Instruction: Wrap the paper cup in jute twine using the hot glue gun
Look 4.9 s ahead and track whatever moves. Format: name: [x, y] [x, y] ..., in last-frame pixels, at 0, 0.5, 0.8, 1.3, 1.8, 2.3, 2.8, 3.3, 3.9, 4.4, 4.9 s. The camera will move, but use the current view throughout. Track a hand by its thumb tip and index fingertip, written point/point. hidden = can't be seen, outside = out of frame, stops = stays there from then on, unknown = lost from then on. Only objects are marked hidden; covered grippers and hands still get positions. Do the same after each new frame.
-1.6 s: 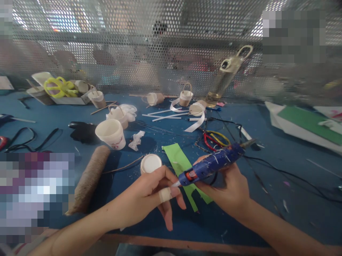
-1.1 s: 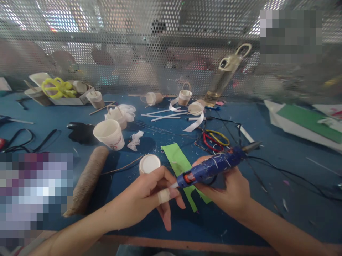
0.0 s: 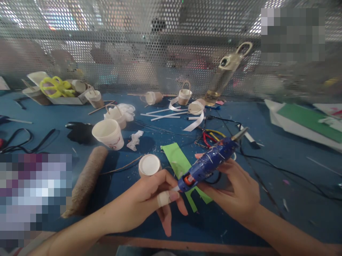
blue hot glue gun: [209, 163] [200, 155] [196, 153] [197, 153] [187, 150] [186, 147] [203, 144] [226, 147] [221, 163] [210, 179] [210, 185]
long translucent glue stick: [173, 191] [174, 187] [145, 215] [145, 217] [162, 218] [185, 212] [283, 183] [304, 165] [296, 177] [283, 188] [283, 205]
twine-wrapped paper cup: [150, 167] [150, 167] [150, 167] [150, 167] [150, 167] [150, 167] [152, 170] [160, 168] [155, 159] [152, 160] [151, 161]
left hand: [179, 190]/[174, 195] [178, 185]/[177, 193] [176, 180]/[176, 188] [175, 178]/[176, 186] [177, 180]/[179, 186] [176, 187]/[184, 181] [163, 172]/[161, 156] [165, 166]/[163, 151] [149, 143]/[152, 138] [150, 144]/[153, 141] [149, 146]/[152, 140]
right hand: [197, 175]/[202, 167] [195, 172]/[199, 162] [192, 171]/[195, 162] [191, 170]/[196, 161] [190, 168]/[189, 155] [191, 163]/[188, 150] [202, 153]/[190, 150] [207, 151]/[205, 160] [199, 165]/[203, 171] [197, 182]/[209, 186] [198, 187]/[210, 188]

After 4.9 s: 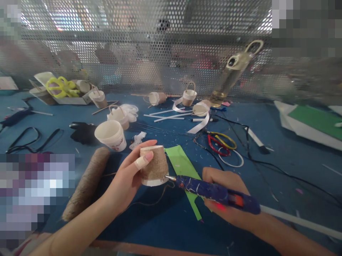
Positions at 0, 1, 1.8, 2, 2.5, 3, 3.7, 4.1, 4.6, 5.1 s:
blue hot glue gun: [216, 193] [215, 193] [217, 195] [217, 197] [217, 194] [212, 202] [206, 171] [201, 163] [199, 157] [198, 158]
long translucent glue stick: [302, 223] [299, 223] [300, 223] [300, 225] [301, 225] [300, 241] [283, 155] [275, 145] [247, 140] [238, 146]
left hand: [153, 150]/[155, 143] [150, 150]/[154, 141] [150, 149]/[156, 142] [151, 150]/[156, 142] [151, 150]/[155, 142] [160, 156]/[156, 145] [149, 148]/[150, 140] [147, 147]/[149, 139] [149, 147]/[151, 141] [154, 155]/[158, 147]
right hand: [203, 195]/[217, 197] [205, 193]/[219, 196] [205, 196]/[219, 199] [202, 198]/[218, 200] [205, 195]/[219, 198] [202, 203]/[214, 200] [196, 183]/[206, 188] [194, 176]/[201, 177] [196, 164]/[213, 174] [197, 165]/[214, 173]

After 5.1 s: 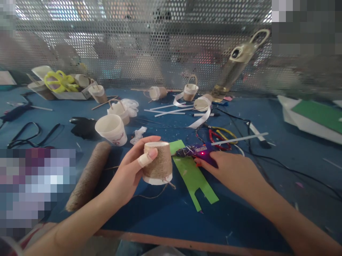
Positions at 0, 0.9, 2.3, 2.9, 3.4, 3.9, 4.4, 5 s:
twine-wrapped paper cup: [158, 163] [163, 165] [172, 177] [172, 178] [172, 179] [167, 176] [161, 165] [154, 160]
left hand: [155, 147]/[159, 140] [166, 157]/[163, 144] [170, 164]/[173, 153] [166, 159]/[172, 151] [167, 162]/[173, 152] [166, 154]/[174, 151] [162, 151]/[164, 143] [149, 144]/[155, 139]
right hand: [198, 159]/[215, 167] [183, 192]/[185, 182] [186, 187]/[195, 195] [188, 184]/[197, 193] [184, 188]/[194, 193] [184, 192]/[184, 184] [200, 166]/[200, 167] [200, 157]/[211, 162]

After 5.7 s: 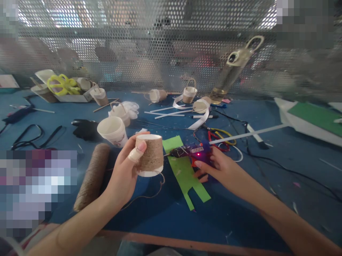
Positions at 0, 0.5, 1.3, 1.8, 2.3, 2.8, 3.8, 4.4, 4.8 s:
blue hot glue gun: [195, 152] [198, 155] [205, 157] [213, 161] [213, 169] [217, 171] [218, 172] stops
long translucent glue stick: [248, 134] [254, 140] [259, 141] [263, 144] [277, 161] [283, 169] [287, 172] [288, 175] [290, 177]
twine-wrapped paper cup: [150, 155] [149, 156] [150, 153] [154, 155] [159, 158] stops
left hand: [143, 140]/[150, 136] [142, 140]/[148, 135] [142, 139]/[149, 135] [150, 139]/[155, 139] [154, 142]/[158, 143] [156, 143]/[159, 143] [157, 143]/[159, 143] [158, 145]/[159, 143] [159, 146]/[159, 143]
right hand: [195, 160]/[196, 154] [198, 163]/[194, 150] [200, 164]/[204, 173] [203, 170]/[201, 177] [201, 177]/[204, 176] [206, 177]/[207, 177] [208, 177]/[213, 181] [209, 180]/[214, 183] [209, 181]/[217, 184]

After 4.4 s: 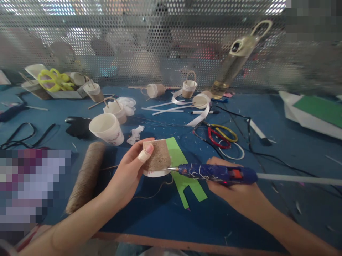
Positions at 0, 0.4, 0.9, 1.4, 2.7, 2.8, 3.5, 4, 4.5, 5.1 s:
blue hot glue gun: [217, 174] [219, 174] [219, 173] [219, 174] [216, 176] [216, 176] [217, 178] [215, 177] [207, 163] [200, 157]
long translucent glue stick: [300, 179] [302, 181] [303, 180] [303, 182] [302, 183] [302, 183] [304, 184] [304, 183] [284, 140] [252, 134]
twine-wrapped paper cup: [157, 158] [157, 158] [157, 158] [157, 158] [155, 160] [155, 160] [156, 160] [156, 160] [148, 153] [154, 159]
left hand: [153, 143]/[155, 141] [153, 144]/[155, 141] [152, 143]/[154, 140] [152, 143]/[155, 140] [153, 143]/[157, 140] [153, 144]/[157, 140] [153, 145]/[158, 141] [154, 146]/[157, 140] [141, 138]/[146, 134] [150, 144]/[152, 137]
right hand: [208, 180]/[214, 182] [208, 181]/[216, 184] [209, 179]/[219, 183] [209, 181]/[218, 184] [208, 183]/[217, 185] [207, 183]/[216, 185] [206, 183]/[216, 186] [206, 182]/[215, 185] [198, 170]/[205, 174] [196, 163]/[208, 167]

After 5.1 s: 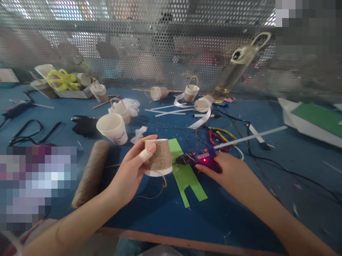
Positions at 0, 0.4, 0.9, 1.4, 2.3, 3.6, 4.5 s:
long translucent glue stick: [251, 137] [230, 142] stops
twine-wrapped paper cup: [158, 158] [161, 160] [165, 163] [170, 170] [172, 175] [178, 179] [171, 175]
spool of jute twine: [91, 174] [91, 174] [91, 174] [97, 173] [103, 168] stops
left hand: [156, 143]/[157, 137] [160, 146]/[159, 140] [167, 155]/[162, 144] [173, 163]/[168, 151] [172, 159]/[170, 154] [174, 164]/[173, 155] [167, 165]/[172, 148]
right hand: [198, 164]/[209, 168] [200, 162]/[210, 164] [200, 241]/[196, 205] [190, 190]/[192, 194] [193, 185]/[196, 193] [198, 185]/[201, 194] [190, 194]/[193, 198]

